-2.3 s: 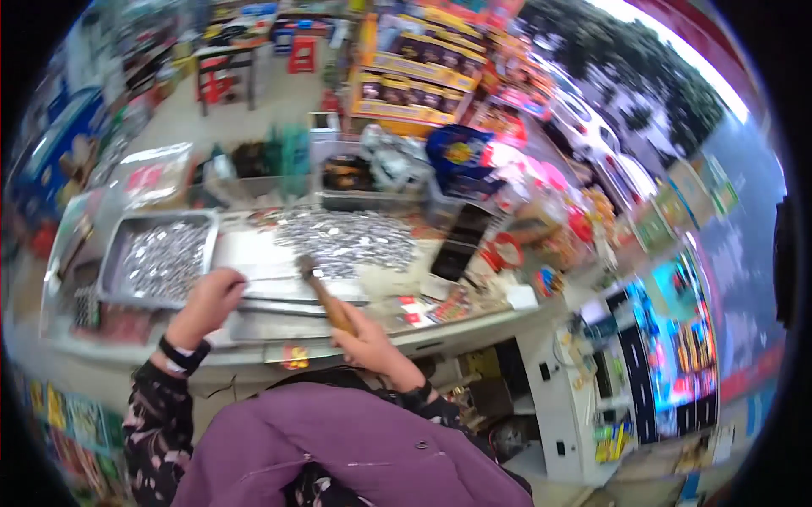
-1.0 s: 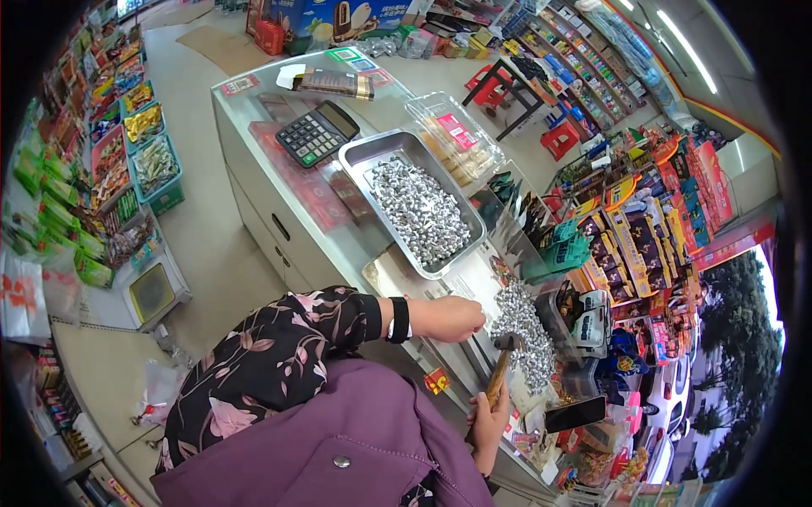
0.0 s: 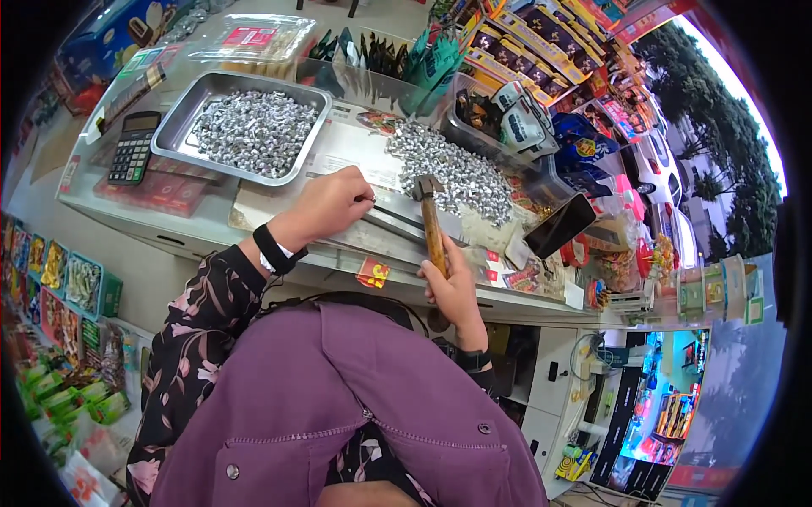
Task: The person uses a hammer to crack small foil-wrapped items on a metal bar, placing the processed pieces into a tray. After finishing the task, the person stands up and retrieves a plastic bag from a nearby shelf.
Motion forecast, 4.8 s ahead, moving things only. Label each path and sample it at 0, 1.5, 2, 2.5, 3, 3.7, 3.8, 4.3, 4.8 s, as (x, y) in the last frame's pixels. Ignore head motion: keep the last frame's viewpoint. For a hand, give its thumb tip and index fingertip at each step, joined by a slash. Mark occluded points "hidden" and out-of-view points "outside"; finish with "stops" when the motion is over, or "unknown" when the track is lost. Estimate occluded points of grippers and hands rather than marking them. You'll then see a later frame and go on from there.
claw hammer with wooden handle: hidden (404, 230) (440, 212) (434, 214) (438, 209) (438, 210) (439, 208) (446, 213) (441, 219)
left hand: (367, 205)/(364, 201) (335, 182)/(338, 174) (362, 194)/(361, 185) (318, 114)/(318, 107) (396, 174)/(399, 173) (393, 162)/(386, 162) (390, 162)/(382, 166) (376, 195)/(375, 195) (372, 205)/(369, 201)

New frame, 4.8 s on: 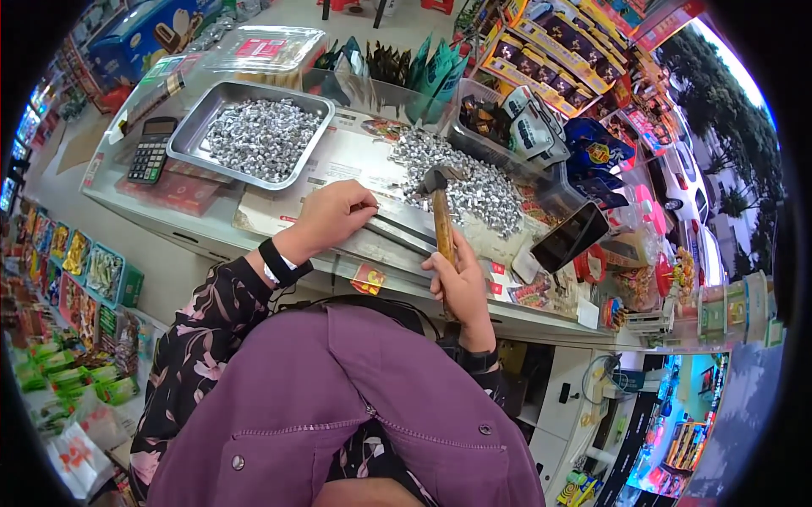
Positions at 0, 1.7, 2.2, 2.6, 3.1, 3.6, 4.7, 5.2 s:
claw hammer with wooden handle: (443, 228) (417, 235) (413, 237) (419, 233) (452, 221) (449, 217) (453, 221) (444, 227)
left hand: (372, 212)/(369, 208) (371, 217)/(368, 211) (331, 181)/(335, 174) (349, 183)/(350, 177) (348, 180)/(344, 173) (366, 138)/(371, 135) (355, 209)/(353, 206) (365, 212)/(363, 207)
right hand: (437, 255)/(446, 227) (430, 282)/(429, 243) (426, 283)/(424, 242) (431, 275)/(428, 239) (449, 247)/(455, 222) (444, 249)/(451, 222) (443, 249)/(454, 222) unknown

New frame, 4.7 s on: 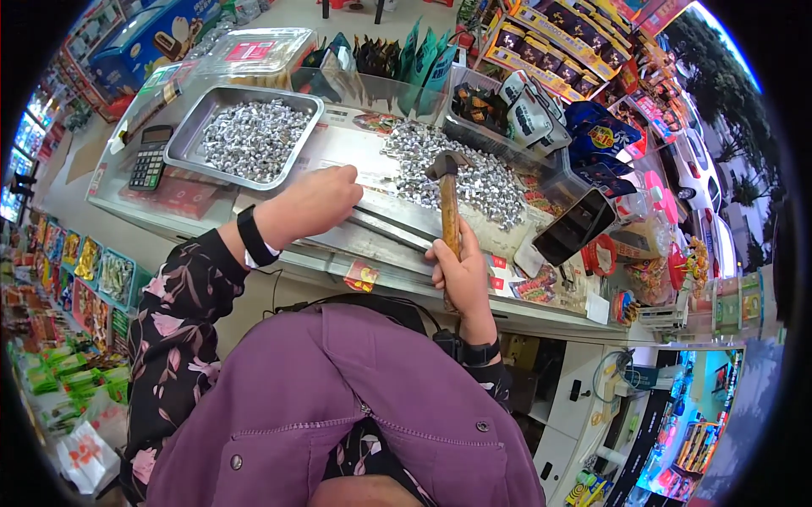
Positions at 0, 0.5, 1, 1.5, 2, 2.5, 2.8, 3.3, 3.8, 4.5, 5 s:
claw hammer with wooden handle: (449, 213) (438, 219) (425, 227) (413, 226) (403, 230) (401, 230) (400, 230) (403, 224) (402, 222) (406, 229) (404, 233)
left hand: (347, 205)/(344, 202) (357, 208)/(355, 203) (357, 207)/(356, 204) (359, 210)/(354, 207) (358, 210)/(354, 207) (359, 209)/(356, 204) (358, 208)/(356, 203) (355, 207)/(353, 201) (324, 195)/(327, 188) (360, 207)/(358, 202) (356, 207)/(359, 197)

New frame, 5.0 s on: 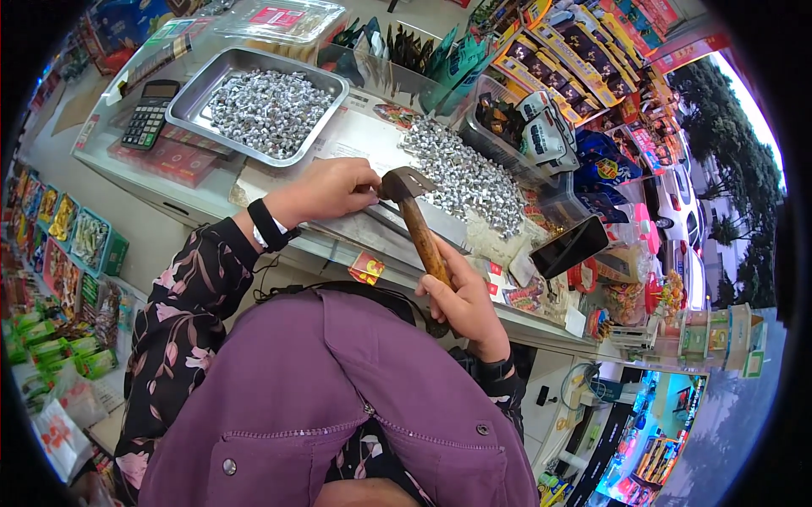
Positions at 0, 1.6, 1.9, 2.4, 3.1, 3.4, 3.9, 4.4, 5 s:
claw hammer with wooden handle: (420, 232) (410, 230) (411, 232) (462, 221) (465, 221) (465, 222) (465, 222) (466, 217) (470, 213)
left hand: (369, 198)/(373, 188) (340, 163)/(349, 157) (343, 162)/(352, 157) (379, 199)/(379, 194) (396, 164)/(396, 161) (391, 174)/(391, 170) (362, 164)/(367, 157) (352, 183)/(354, 178) (373, 190)/(371, 188)
right hand: (428, 282)/(428, 237) (425, 279)/(424, 231) (425, 281)/(423, 236) (455, 244)/(463, 217) (457, 244)/(462, 221) unknown

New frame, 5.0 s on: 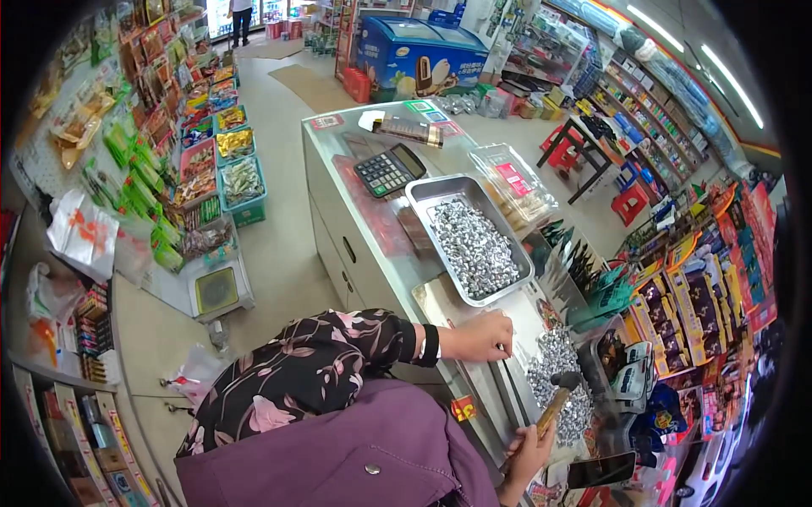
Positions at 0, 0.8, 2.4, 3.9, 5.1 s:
claw hammer with wooden handle: (552, 411) (530, 386) hidden (538, 416) (536, 412)
left hand: (504, 357)/(504, 355) (490, 348)/(494, 344) (489, 352)/(493, 347) (532, 346)/(535, 345) (495, 348)/(496, 345)
right hand: (533, 428)/(552, 415) (512, 421)/(531, 393) unknown

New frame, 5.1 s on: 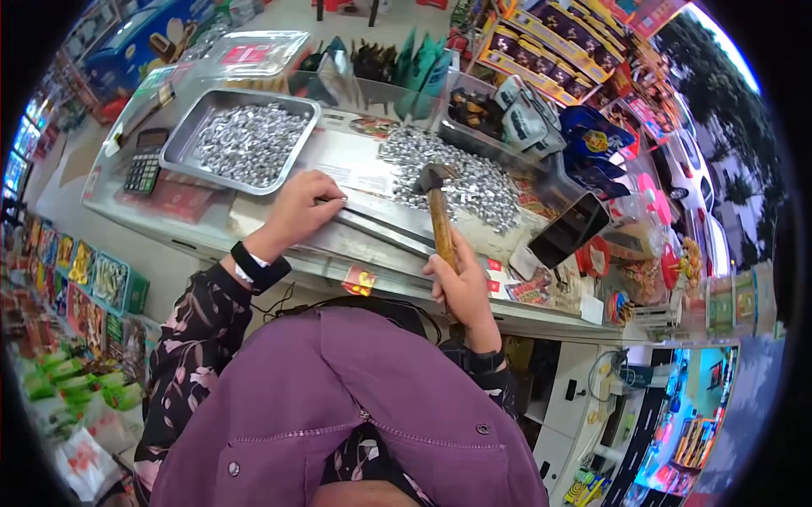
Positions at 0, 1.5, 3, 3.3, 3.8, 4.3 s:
claw hammer with wooden handle: (440, 226) (387, 234) (393, 228) (390, 231) (447, 212) (446, 209)
left hand: (338, 203)/(338, 200) (342, 213)/(342, 206) (315, 199)/(329, 186) (319, 197)/(329, 186) (349, 207)/(348, 203) (335, 131)/(340, 124)
right hand: (433, 258)/(443, 227) (408, 280)/(403, 234) (408, 274)/(403, 234) (409, 275)/(404, 235) (445, 240)/(452, 212) (441, 239)/(445, 212)

